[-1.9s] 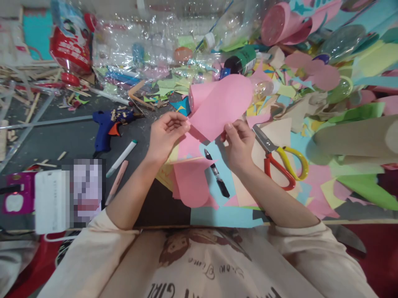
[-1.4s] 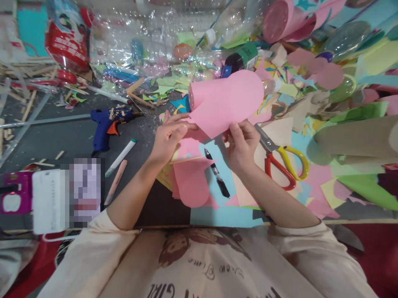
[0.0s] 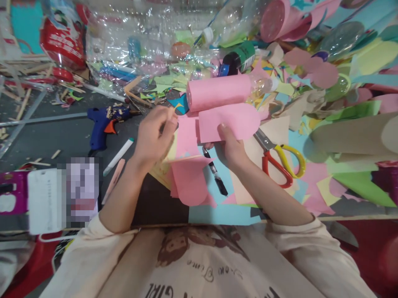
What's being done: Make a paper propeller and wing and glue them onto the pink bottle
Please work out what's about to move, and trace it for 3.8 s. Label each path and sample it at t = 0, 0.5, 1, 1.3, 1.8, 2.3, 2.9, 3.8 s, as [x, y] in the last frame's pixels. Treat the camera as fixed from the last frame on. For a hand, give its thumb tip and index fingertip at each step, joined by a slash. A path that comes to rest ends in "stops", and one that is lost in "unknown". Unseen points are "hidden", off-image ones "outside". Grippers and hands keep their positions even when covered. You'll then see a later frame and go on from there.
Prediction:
pink paper wing: [229, 122] [234, 119] [233, 120] [234, 118] [239, 117] [236, 119] stops
wooden craft stick: [174, 113] [184, 143] stops
blue hot glue gun: [106, 121] [106, 118] [73, 114] [120, 111] [157, 127] [154, 128] [159, 131] [161, 130]
left hand: [182, 123]/[179, 133] [118, 128]/[102, 122] [90, 133]/[68, 129] [134, 132]/[116, 122] [167, 139]/[153, 127] [166, 140]/[153, 127] [160, 142]/[152, 135] [160, 141]/[153, 134]
right hand: [218, 124]/[210, 136] [222, 120]/[215, 131] [224, 118]/[215, 131] [226, 116]/[216, 137] [214, 121]/[210, 140] [211, 125]/[211, 145] stops

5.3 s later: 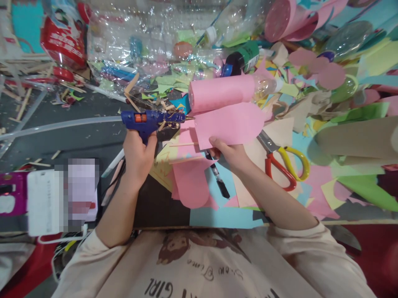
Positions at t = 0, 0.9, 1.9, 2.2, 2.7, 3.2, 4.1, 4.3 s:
pink paper wing: [229, 126] [232, 124] [239, 120] [238, 122] [233, 125] [232, 126] [222, 126] [208, 144]
wooden craft stick: [184, 145] [184, 145] [190, 136] [188, 118] [196, 126] [197, 127] [189, 126] [187, 129]
blue hot glue gun: [148, 123] [114, 123] [107, 127] stops
left hand: [152, 134]/[145, 125] [118, 143]/[109, 131] [185, 143]/[182, 147] [192, 121]/[185, 128] [201, 129]/[194, 132] [202, 132]/[194, 133] [194, 130]/[189, 131] [192, 132]/[187, 134]
right hand: [207, 137]/[213, 152] [209, 136]/[213, 150] [214, 129]/[215, 145] [214, 131]/[214, 147] [209, 134]/[211, 149] [209, 135]/[211, 151] [199, 148]/[199, 140] [209, 133]/[202, 136]

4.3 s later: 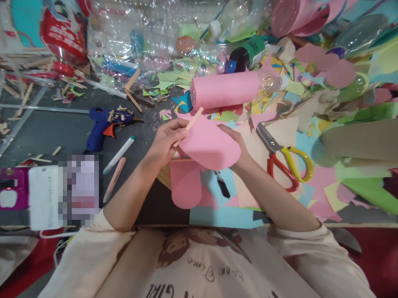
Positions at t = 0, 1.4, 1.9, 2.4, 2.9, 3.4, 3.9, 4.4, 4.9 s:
pink paper wing: [209, 142] [201, 158] stops
wooden craft stick: [188, 127] [203, 137] [203, 137] [203, 137] [205, 135] [205, 136] [205, 135] [206, 133] [205, 136]
left hand: [194, 130]/[188, 132] [204, 140]/[199, 136] [202, 140]/[201, 134] [203, 139]/[203, 135] [200, 141]/[197, 125] [199, 137]/[190, 115] [199, 136]/[190, 118] [194, 135]/[190, 117] [183, 122]/[186, 124]
right hand: [211, 132]/[203, 134] [205, 140]/[208, 139] [206, 140]/[208, 140] [207, 138]/[207, 139] [207, 137]/[207, 136] [207, 138]/[208, 137] [208, 138]/[209, 135] [209, 136]/[209, 134] [207, 139]/[207, 137]

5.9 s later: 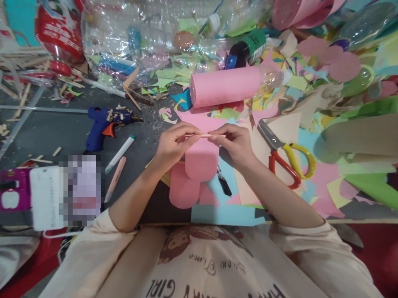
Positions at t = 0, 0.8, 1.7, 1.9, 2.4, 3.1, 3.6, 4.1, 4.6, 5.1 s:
pink paper wing: [201, 159] [202, 159] [203, 160] [204, 162] [205, 157] [203, 162] [204, 161] [210, 163] [212, 157] [206, 155]
left hand: [200, 135]/[203, 136] [202, 138]/[201, 134] [201, 134]/[204, 135] [195, 127]/[202, 131] [166, 113]/[173, 130] [204, 137]/[205, 138] [202, 137]/[203, 133] [192, 138]/[202, 127] [196, 137]/[206, 132] [197, 133]/[195, 123]
right hand: [206, 137]/[210, 138] [204, 138]/[204, 136] [205, 137]/[204, 137] [206, 137]/[206, 137] [208, 134]/[208, 136] [203, 138]/[204, 140] [207, 135]/[207, 139] [210, 130]/[210, 135] stops

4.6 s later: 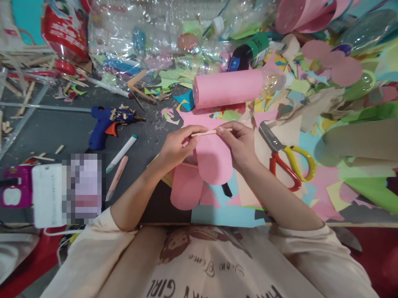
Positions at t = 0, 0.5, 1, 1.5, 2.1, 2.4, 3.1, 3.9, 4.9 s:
pink paper wing: [214, 158] [207, 155] [205, 160] [206, 160] [203, 152] [203, 155] [213, 150] [137, 169] [173, 153]
wooden craft stick: [211, 132] [210, 131] [209, 137] [209, 137] [208, 128] [208, 131] [213, 125] [120, 135] [165, 141]
pink paper wing with stick: [187, 186] [187, 186] [187, 186] [187, 186] [187, 186] [187, 186] [187, 186] [187, 186] [200, 185]
black pen: [227, 190] [227, 190] [227, 190] [227, 190] [227, 190] [227, 190] [227, 190] [219, 173] [253, 157]
left hand: [198, 137]/[208, 133] [200, 134]/[198, 124] [205, 138]/[205, 136] [205, 137]/[207, 137] [197, 131]/[196, 128] [196, 131]/[198, 130] [170, 111]/[173, 115] [127, 145]/[124, 143] [201, 179]/[211, 162]
right hand: [215, 129]/[216, 134] [214, 130]/[213, 132] [206, 139]/[205, 143] [207, 138]/[206, 142] [214, 131]/[212, 128] [211, 133]/[213, 132] [222, 124]/[219, 125] [216, 170]/[222, 169] [215, 173]/[210, 162]

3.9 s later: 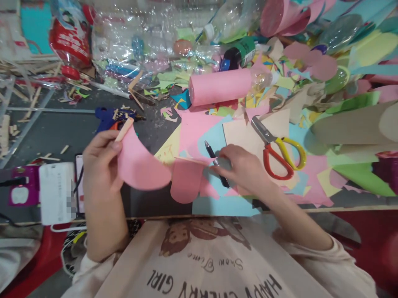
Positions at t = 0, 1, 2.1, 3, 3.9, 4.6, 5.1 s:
pink paper wing: [139, 163] [172, 149] [157, 145] [164, 151] [155, 142] [157, 145] [157, 145]
wooden craft stick: [124, 130] [165, 137] [154, 132] [158, 137] [149, 133] stops
pink paper wing with stick: [187, 180] [199, 178] [205, 158] [198, 154] [186, 133] stops
black pen: [216, 163] [245, 144] stops
bottle wrapped in pink paper: [229, 85] [229, 85] [229, 85] [236, 79] [226, 86] stops
left hand: [131, 139]/[128, 137] [200, 173]/[209, 156] [158, 166]/[161, 168] [190, 176]/[195, 160] [187, 161]/[189, 143] [229, 165]/[233, 145] [235, 162]/[243, 162]
right hand: [213, 163]/[220, 162] [213, 166]/[208, 156] [223, 147]/[225, 151] [242, 91]/[233, 63] [231, 113]/[234, 103] [238, 152]/[236, 159] [236, 157]/[230, 138]

